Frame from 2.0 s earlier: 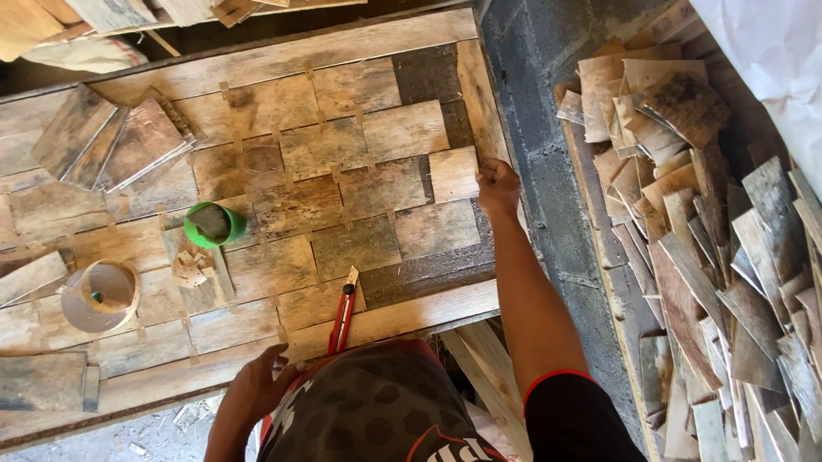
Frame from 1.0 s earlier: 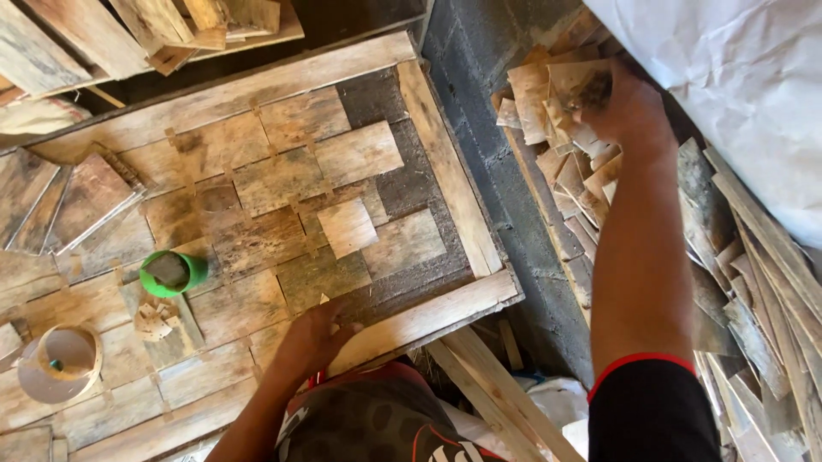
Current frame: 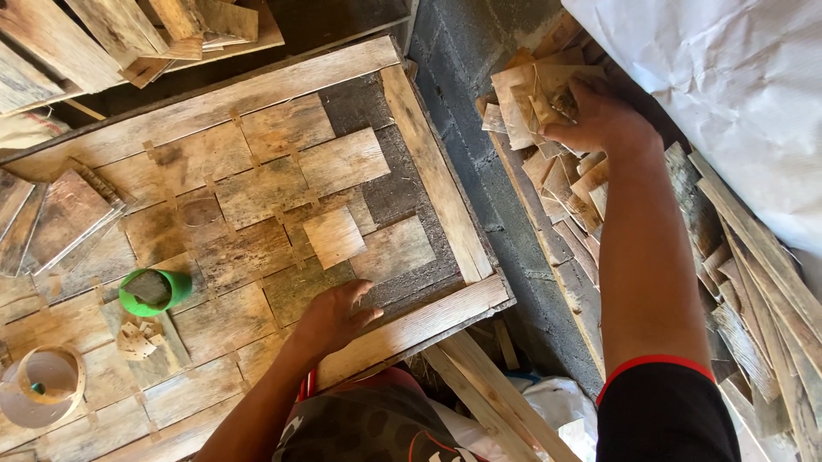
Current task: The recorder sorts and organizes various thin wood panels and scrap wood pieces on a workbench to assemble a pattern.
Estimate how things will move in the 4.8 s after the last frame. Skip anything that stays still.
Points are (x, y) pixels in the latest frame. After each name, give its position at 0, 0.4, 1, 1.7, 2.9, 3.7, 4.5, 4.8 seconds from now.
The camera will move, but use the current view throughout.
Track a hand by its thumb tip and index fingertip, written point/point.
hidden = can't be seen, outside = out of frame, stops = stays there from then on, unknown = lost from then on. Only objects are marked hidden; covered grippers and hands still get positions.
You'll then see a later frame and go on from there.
orange veneer piece with a knot: (515, 105) (515, 105) (515, 105) (522, 102) (370, 175) (287, 229) (253, 240) (254, 242)
left hand: (380, 312)/(371, 287) (389, 304)/(380, 278) (490, 169)/(491, 157) (502, 124)/(507, 114) (360, 223)/(346, 218) (273, 266)/(260, 257) (239, 273)/(220, 268) (241, 274)/(227, 270)
right hand: (540, 143)/(572, 76) (534, 156)/(567, 82) (562, 135)/(595, 85) (550, 143)/(582, 90) (516, 165)/(561, 98) (538, 158)/(587, 77) (545, 160)/(566, 91) (572, 138)/(575, 84)

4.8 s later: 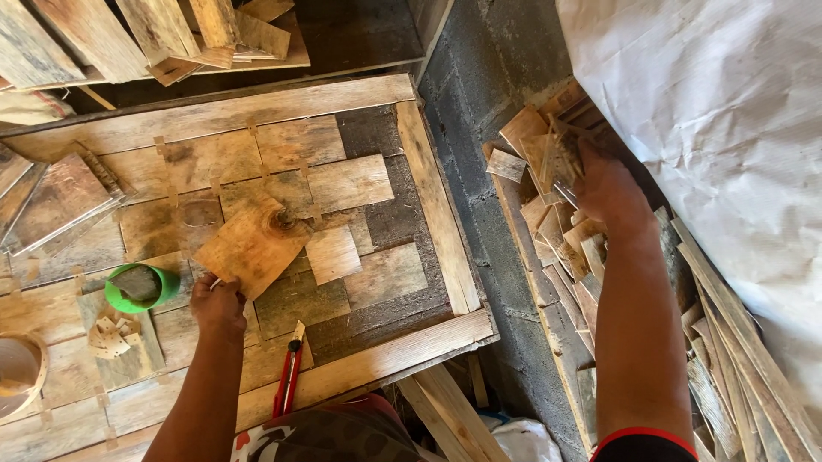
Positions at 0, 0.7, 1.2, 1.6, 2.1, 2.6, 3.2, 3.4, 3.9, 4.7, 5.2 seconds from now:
plain light veneer square: (568, 144) (568, 144) (568, 144) (568, 144) (573, 142) (571, 144) (517, 130) (520, 130) (535, 137) (544, 130) (546, 121)
dark mottled wood piece: (561, 160) (595, 142) (597, 141) (589, 147) (583, 146) (581, 150) (568, 159) (580, 161) (595, 171) (576, 165) (567, 160)
left hand: (236, 277)/(222, 271) (235, 277)/(220, 270) (311, 239)/(298, 235) (527, 170)/(537, 159) (549, 155)/(531, 150) (535, 160)/(535, 169) (482, 162)/(480, 168) (483, 161)/(482, 164) (496, 166)/(491, 165) (521, 161)/(519, 158) (526, 168)/(528, 169)
right hand: (573, 184)/(579, 136) (595, 171)/(608, 126) (603, 175)/(613, 130) (590, 182)/(607, 133) (573, 181)/(600, 138) (582, 191)/(608, 137) (580, 206)/(583, 149) (578, 201)/(604, 151) (585, 197)/(619, 166) (566, 203)/(605, 149) (525, 208)/(577, 156)

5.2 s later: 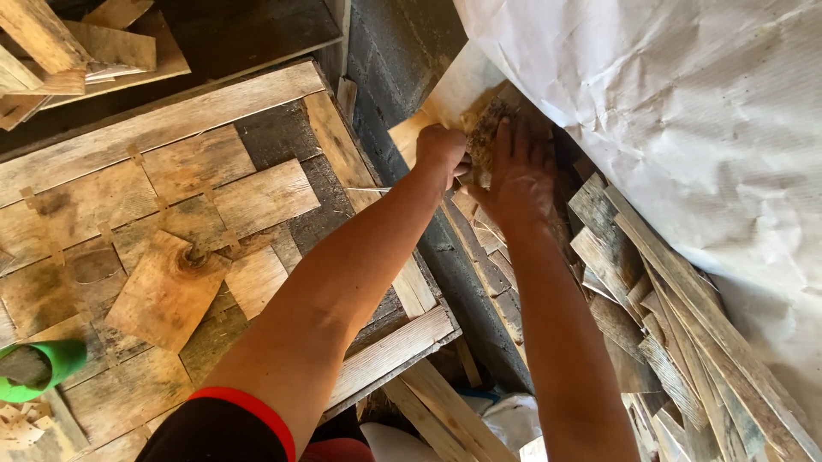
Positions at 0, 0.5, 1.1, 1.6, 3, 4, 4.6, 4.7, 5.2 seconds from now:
plain light veneer square: (462, 87) (465, 95) (468, 95) (481, 115) (396, 99) (87, 333) (66, 387) (69, 391) (80, 393)
dark mottled wood piece: (495, 127) (490, 137) (493, 140) (499, 149) (516, 131) (519, 109) stops
thin white wood sliver: (370, 189) (370, 189) (370, 189) (370, 189) (370, 189) (370, 189) (350, 183) (343, 182) hidden
left hand: (460, 141)/(463, 141) (432, 137)/(440, 146) (448, 148)/(408, 136) (447, 161)/(449, 150) (361, 134)/(364, 139) (133, 361)/(123, 356) (126, 405)/(125, 399) (128, 411)/(128, 405) (143, 407)/(139, 402)
right hand: (461, 190)/(506, 120) (464, 186)/(502, 127) (479, 181)/(511, 119) (490, 198)/(512, 133) (459, 192)/(479, 127) (342, 243)/(342, 217) (376, 184)/(374, 178) (370, 185)/(369, 170) (363, 251)/(342, 235)

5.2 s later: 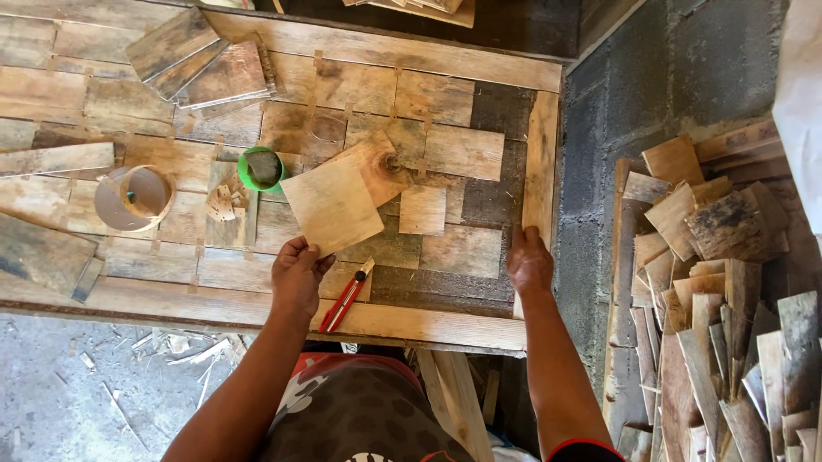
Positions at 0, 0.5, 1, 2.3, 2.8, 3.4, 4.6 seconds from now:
plain light veneer square: (331, 207) (339, 196) (354, 207) (486, 269) (517, 235) (514, 213) (561, 253)
left hand: (315, 245)/(312, 239) (330, 240)/(320, 236) (356, 251)/(344, 248) (450, 257)/(452, 254) (464, 217)/(474, 208) (453, 231)/(485, 211) (449, 260)/(458, 249)
right hand: (519, 249)/(512, 226) (428, 277)/(420, 262) (364, 295)/(362, 287) (520, 280)/(536, 269) (537, 248)/(542, 241) (531, 225)/(537, 218) (591, 267)/(589, 256)

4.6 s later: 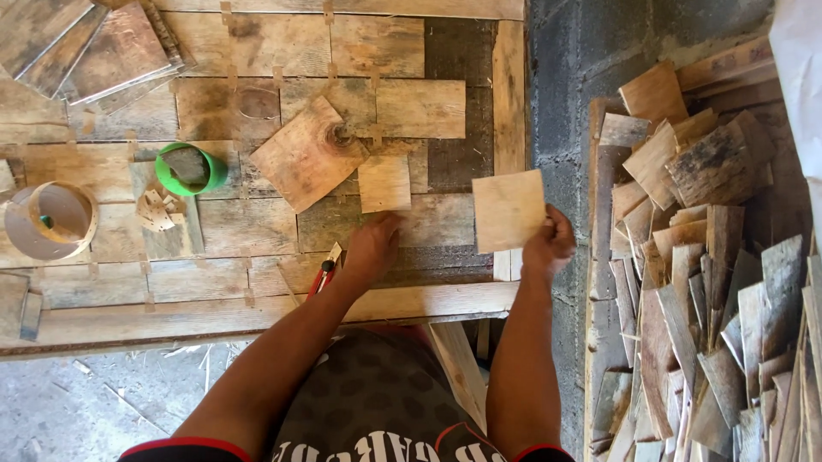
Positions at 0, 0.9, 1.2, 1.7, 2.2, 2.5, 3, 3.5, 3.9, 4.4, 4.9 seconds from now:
plain light veneer square: (510, 210) (410, 159) (383, 118) (357, 101) stops
red utility knife: (324, 275) (324, 275) (324, 275) (324, 275) (317, 275) (304, 262) (339, 272) (355, 264) (356, 275) (344, 281) (345, 287)
long dark-stained veneer panel: (12, 307) (12, 307) (12, 307) (12, 307) (12, 307) (12, 307) (12, 307) (12, 307) (12, 307) (12, 307) (5, 275)
left hand: (393, 233)/(402, 220) (269, 275)/(266, 271) (293, 319)/(269, 294) (292, 319)/(278, 295) (291, 311)/(267, 285) (277, 299)/(273, 292) (284, 304)/(283, 294) (255, 307)/(254, 302) (163, 338)/(158, 329) (73, 378)/(44, 392) outside
right hand: (548, 219)/(545, 207) (427, 187)/(429, 178) (402, 151)/(405, 141) (365, 230)/(397, 193) (364, 216)/(388, 183) (326, 255)/(333, 254) (312, 277)/(311, 282) (330, 279)/(329, 273) (319, 291)/(317, 287) (295, 300)/(294, 293) (288, 306)/(291, 297)

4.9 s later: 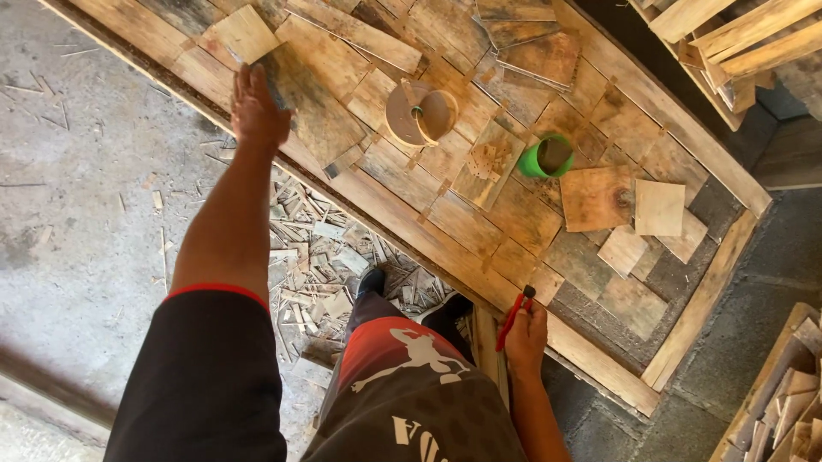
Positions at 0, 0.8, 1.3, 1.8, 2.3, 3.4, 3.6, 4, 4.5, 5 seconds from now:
red utility knife: (514, 317) (511, 319) (514, 318) (511, 312) (513, 312) (578, 344) (582, 354) (612, 366) (621, 380) (613, 373)
long dark-stained veneer panel: (308, 105) (320, 110) (318, 114) (342, 30) (392, 46) (549, 290) (560, 302) (583, 332) (584, 340) (578, 337)
left hand: (290, 110)/(255, 61) (300, 113)/(268, 55) (270, 88)/(264, 84) (310, 69)/(299, 70) (334, 78)/(324, 70) (485, 277)/(497, 252) (501, 294)/(515, 261) (525, 312)/(542, 288) (527, 351)/(543, 337) (524, 352)/(545, 336)
right hand: (522, 309)/(519, 302) (518, 308)/(517, 302) (520, 307)/(517, 303) (518, 301)/(515, 296) (527, 300)/(518, 293) (580, 333)/(584, 329) (587, 345)/(590, 340) (611, 360)/(610, 357) (619, 376)/(623, 377) (611, 370)/(613, 370)

